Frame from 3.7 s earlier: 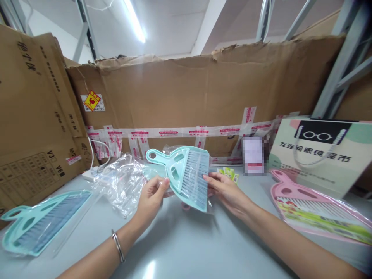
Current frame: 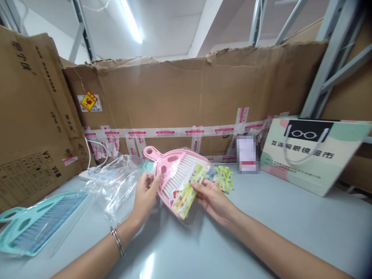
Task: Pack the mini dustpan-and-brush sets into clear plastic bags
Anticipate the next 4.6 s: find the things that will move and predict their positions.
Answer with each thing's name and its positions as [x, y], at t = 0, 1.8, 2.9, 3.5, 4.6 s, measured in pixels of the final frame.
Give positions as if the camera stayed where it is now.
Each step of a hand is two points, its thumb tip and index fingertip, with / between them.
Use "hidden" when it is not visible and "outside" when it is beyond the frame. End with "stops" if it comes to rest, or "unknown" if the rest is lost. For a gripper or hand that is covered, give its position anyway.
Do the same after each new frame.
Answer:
pink dustpan: [179, 180] [210, 202] [155, 187] [155, 210] [163, 213]
pink brush with white bristles: [176, 174] [207, 198] [246, 158] [234, 168] [163, 205]
green and yellow label card: [188, 191] hidden [236, 190] stops
clear plastic bag: [181, 184] [127, 175] [175, 221] stops
left hand: [160, 174]/[155, 185] [105, 156]/[89, 153] [134, 157]/[140, 150] [151, 173]/[159, 167] [166, 179]/[171, 170]
right hand: [191, 181]/[189, 179] [217, 172]/[220, 166] [250, 152]/[250, 153] [236, 163]/[239, 164] [167, 191]/[166, 193]

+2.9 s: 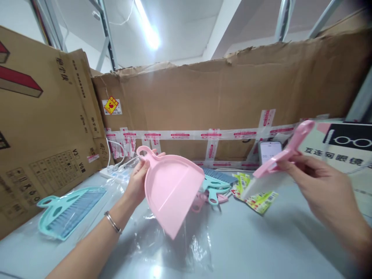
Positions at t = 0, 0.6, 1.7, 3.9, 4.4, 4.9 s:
pink dustpan: [173, 190] [174, 213] [182, 216] [193, 193] [195, 190] [193, 185]
pink brush with white bristles: [274, 166] [259, 176] [182, 208] [193, 186] [193, 183] [192, 179]
green and yellow label card: [260, 200] [260, 200] [260, 200] [259, 200] [258, 178] [202, 199]
left hand: [151, 158]/[156, 151] [166, 175]/[174, 169] [182, 182]/[186, 173] [178, 179]/[183, 181] [174, 173]/[184, 176] [171, 175]/[185, 179]
right hand: [279, 159]/[278, 160] [260, 170]/[263, 172] [183, 194]/[182, 196] [257, 194]/[271, 194] [260, 190]/[262, 186] [209, 192]/[212, 191]

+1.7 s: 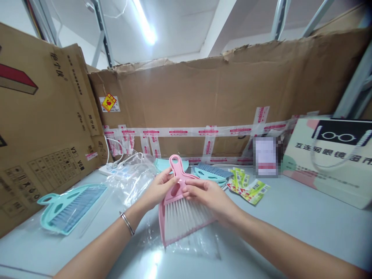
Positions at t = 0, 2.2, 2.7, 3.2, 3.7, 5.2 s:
pink dustpan: [181, 208] [192, 187] [193, 184] [192, 180] [184, 169] [243, 158]
pink brush with white bristles: [182, 200] [192, 181] [192, 177] [190, 174] [182, 163] [237, 151]
green and yellow label card: [255, 191] [253, 193] [252, 172] [200, 192] [188, 171] [253, 159]
clear plastic bag: [183, 242] [183, 242] [183, 242] [183, 242] [183, 242] [191, 195]
left hand: [181, 177]/[185, 168] [177, 174]/[182, 176] [173, 169]/[183, 171] [170, 170]/[184, 174] [180, 175]/[173, 163] [209, 211]/[197, 215]
right hand: [183, 188]/[181, 190] [252, 187]/[265, 187] [253, 182]/[256, 179] [207, 185]/[210, 185] [219, 178]/[230, 172] [245, 159]/[247, 151]

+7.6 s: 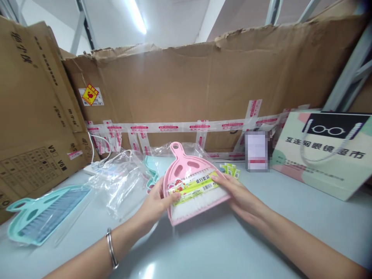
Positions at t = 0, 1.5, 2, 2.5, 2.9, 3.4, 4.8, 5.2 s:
pink dustpan: [193, 186] [187, 170] [189, 168] [186, 170] [185, 168] [188, 171] hidden [304, 212]
pink brush with white bristles: [190, 178] [186, 164] [187, 161] [184, 164] [184, 161] [187, 166] hidden [300, 203]
green and yellow label card: [194, 187] [188, 174] [192, 173] [188, 177] [186, 174] [187, 184] hidden [304, 221]
clear plastic bag: [183, 169] [187, 178] [189, 181] [187, 178] [185, 171] [186, 173] hidden [307, 221]
left hand: [182, 192]/[177, 177] [175, 183]/[174, 188] [166, 194]/[169, 164] [176, 197]/[170, 185] [172, 188]/[165, 188] [169, 183]/[157, 161] [153, 178]/[155, 177] [122, 149]/[123, 146]
right hand: [209, 177]/[206, 173] [206, 183]/[207, 182] [213, 180]/[210, 170] [207, 207]/[205, 187] [221, 181]/[229, 188] [208, 183]/[214, 173] unknown

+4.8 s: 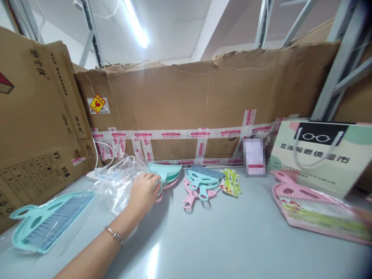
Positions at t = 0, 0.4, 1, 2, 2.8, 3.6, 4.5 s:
teal dustpan: [165, 171] [168, 176] [194, 199] [171, 181] [199, 211] [188, 198] [184, 194]
teal brush with blue bristles: [203, 176] [203, 176] hidden [231, 162] [200, 206] [187, 193] [183, 189]
green and yellow label card: [231, 182] [231, 182] [231, 182] [231, 182] hidden [232, 185] [234, 162]
left hand: [158, 183]/[161, 182] [133, 154]/[132, 152] [170, 178]/[179, 178] [160, 175]/[159, 171] [188, 195]/[187, 181] [176, 184]/[174, 176] [173, 183]/[171, 175]

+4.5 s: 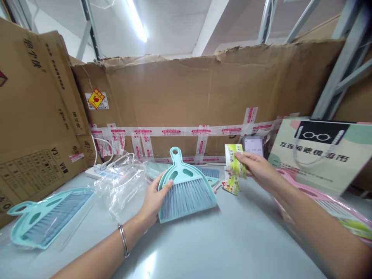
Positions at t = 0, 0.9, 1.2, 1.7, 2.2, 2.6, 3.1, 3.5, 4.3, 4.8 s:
teal dustpan: [185, 191] [184, 185] [184, 179] [215, 163] [203, 191] [200, 193] [200, 190] [195, 193] [191, 204] [191, 198]
teal brush with blue bristles: [184, 186] [183, 178] [181, 173] [213, 157] [199, 184] [198, 186] [197, 183] [192, 185] [190, 198] [190, 194]
green and yellow label card: [235, 160] [189, 188] [187, 182] [220, 162] [208, 187] [208, 191] [208, 189] [202, 192] [193, 195] [191, 192]
clear plastic bag: [120, 188] [120, 188] [120, 188] [125, 175] [148, 160] [152, 163] [176, 157] [182, 169] [190, 181] [191, 179]
left hand: [173, 180]/[171, 172] [178, 183]/[171, 173] [177, 182]/[169, 171] [155, 168]/[153, 164] [136, 155]/[139, 150] [145, 160]/[128, 141] [162, 169]/[170, 162] [187, 194]/[180, 172] [181, 186]/[180, 187] [177, 186]/[174, 189]
right hand: [230, 156]/[230, 165] [189, 185]/[195, 185] [195, 189]/[201, 189] [214, 170]/[216, 163] [210, 188]/[206, 181] [208, 189]/[203, 184] [208, 190]/[204, 186] [202, 193]/[199, 192] [205, 189]/[202, 186] [205, 190]/[202, 185]

